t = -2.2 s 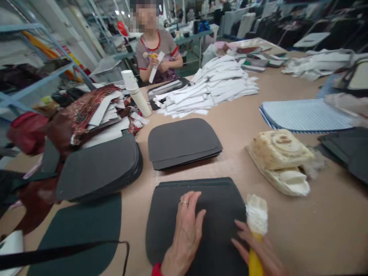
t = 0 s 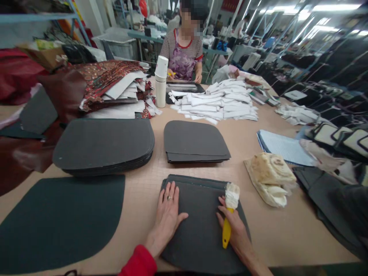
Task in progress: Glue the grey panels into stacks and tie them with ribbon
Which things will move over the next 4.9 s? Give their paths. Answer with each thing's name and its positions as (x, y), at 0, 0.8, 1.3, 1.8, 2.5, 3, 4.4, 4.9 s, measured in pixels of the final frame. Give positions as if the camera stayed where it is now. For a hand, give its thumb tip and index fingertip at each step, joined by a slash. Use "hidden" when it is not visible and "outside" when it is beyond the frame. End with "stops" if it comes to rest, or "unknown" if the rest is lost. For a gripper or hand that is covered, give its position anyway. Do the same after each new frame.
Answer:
yellow-handled glue brush: (229, 214) (228, 208) (196, 191) (198, 192) (215, 200) (214, 203) (172, 213) (255, 240)
dark green leather sheet: (64, 221) (64, 221) (64, 221) (64, 221) (64, 221) (60, 229) (111, 250) (201, 224)
left hand: (183, 211)/(179, 188) (184, 198)/(185, 185) (183, 198)/(184, 183) (182, 195)/(185, 184) (182, 200)/(175, 185) (106, 229)/(109, 215) (105, 258)/(121, 250) (162, 233)/(158, 212)
right hand: (219, 213)/(217, 206) (218, 207)/(217, 200) (192, 193)/(186, 189) (194, 196)/(191, 190) (205, 205)/(205, 195) (205, 206)/(205, 197) (156, 223)/(162, 196) (244, 238)/(246, 220)

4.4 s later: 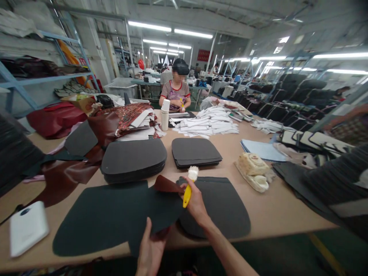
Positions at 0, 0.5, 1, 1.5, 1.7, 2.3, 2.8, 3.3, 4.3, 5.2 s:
yellow-handled glue brush: (190, 186) (250, 211) (283, 205) (303, 188) (291, 180) (277, 177) (285, 183) (279, 191) (292, 187) (269, 161)
dark green leather sheet: (155, 215) (210, 204) (210, 197) stops
left hand: (153, 219)/(160, 217) (184, 211)/(179, 198) (191, 203)/(187, 191) (198, 202)/(196, 195) (197, 203)/(195, 195) (198, 202)/(197, 195) (197, 203)/(197, 195) (197, 204)/(197, 196) (197, 203)/(198, 195) (197, 171)/(198, 165)
right hand: (181, 193)/(182, 178) (242, 210)/(243, 199) (275, 203)/(272, 194) (297, 181)/(289, 187) (284, 175)/(279, 182) (272, 174)/(270, 177) (282, 179)/(278, 178) (278, 190)/(271, 185) (285, 184)/(282, 183) (264, 157)/(261, 159)

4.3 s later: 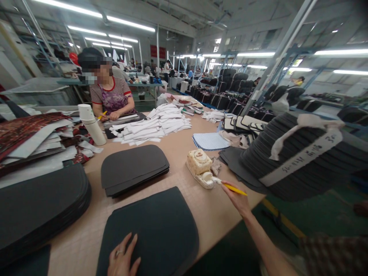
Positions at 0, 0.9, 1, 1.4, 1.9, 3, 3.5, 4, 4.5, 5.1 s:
yellow-handled glue brush: (228, 186) (201, 169) (184, 161) (169, 155) (170, 156) (163, 152) (114, 165) (111, 166) (108, 167) (121, 145)
left hand: (133, 253)/(137, 237) (127, 206)/(130, 195) (119, 189)/(116, 180) (106, 180)/(101, 175) (118, 191)/(112, 177) (133, 191)/(136, 179) (135, 186)/(141, 180) (136, 187)/(141, 179) (135, 186)/(140, 179) (135, 183)/(141, 179)
right hand: (222, 186)/(221, 183) (195, 166)/(195, 167) (179, 160)/(179, 159) (163, 157)/(163, 156) (161, 160)/(165, 157) (157, 154)/(159, 150) (106, 168)/(111, 168) unknown

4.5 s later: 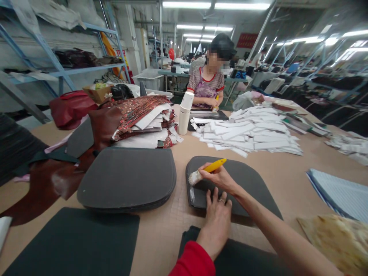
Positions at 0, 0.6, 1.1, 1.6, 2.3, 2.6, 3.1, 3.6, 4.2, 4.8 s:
yellow-handled glue brush: (207, 170) (220, 145) (238, 150) (276, 159) (297, 189) (312, 206) outside (228, 221) (268, 231) (367, 266)
left hand: (229, 211)/(232, 202) (228, 207)/(232, 202) (228, 207)/(231, 201) (217, 204)/(228, 199) (217, 203)/(229, 198) (218, 202)/(230, 197) (221, 197)/(225, 189) (193, 188)/(200, 177) (190, 191)/(201, 177) (212, 203)/(216, 184)
right hand: (200, 172)/(201, 173) (213, 145)/(211, 146) (235, 152)/(232, 151) (269, 159)/(265, 159) (290, 184)/(284, 181) (302, 198)/(295, 196) (355, 267)/(342, 254) (221, 214)/(217, 210) (259, 223)/(254, 221) (345, 247)/(333, 246)

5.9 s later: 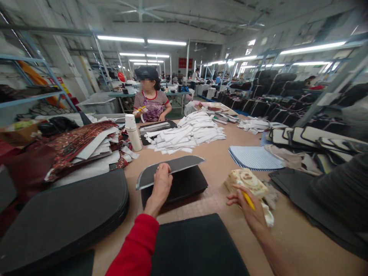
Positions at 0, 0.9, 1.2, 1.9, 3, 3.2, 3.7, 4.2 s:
yellow-handled glue brush: (247, 198) (365, 192) (361, 209) outside (260, 265) (259, 266) stops
rounded grey panel: (171, 169) (209, 170) (247, 222) outside outside outside outside outside
left hand: (168, 177)/(172, 174) (166, 203)/(155, 199) (179, 253)/(185, 237) outside/(122, 271) outside/(127, 270) outside/(127, 271) outside/(132, 271) outside/(132, 268)
right hand: (237, 191)/(233, 186) (324, 194)/(311, 158) (324, 239)/(303, 191) outside/(306, 246) outside/(244, 244) stops

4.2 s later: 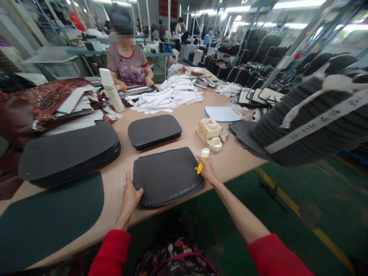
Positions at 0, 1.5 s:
left hand: (143, 187)/(127, 171) (139, 190)/(147, 180)
right hand: (197, 168)/(196, 156) (197, 169)/(193, 164)

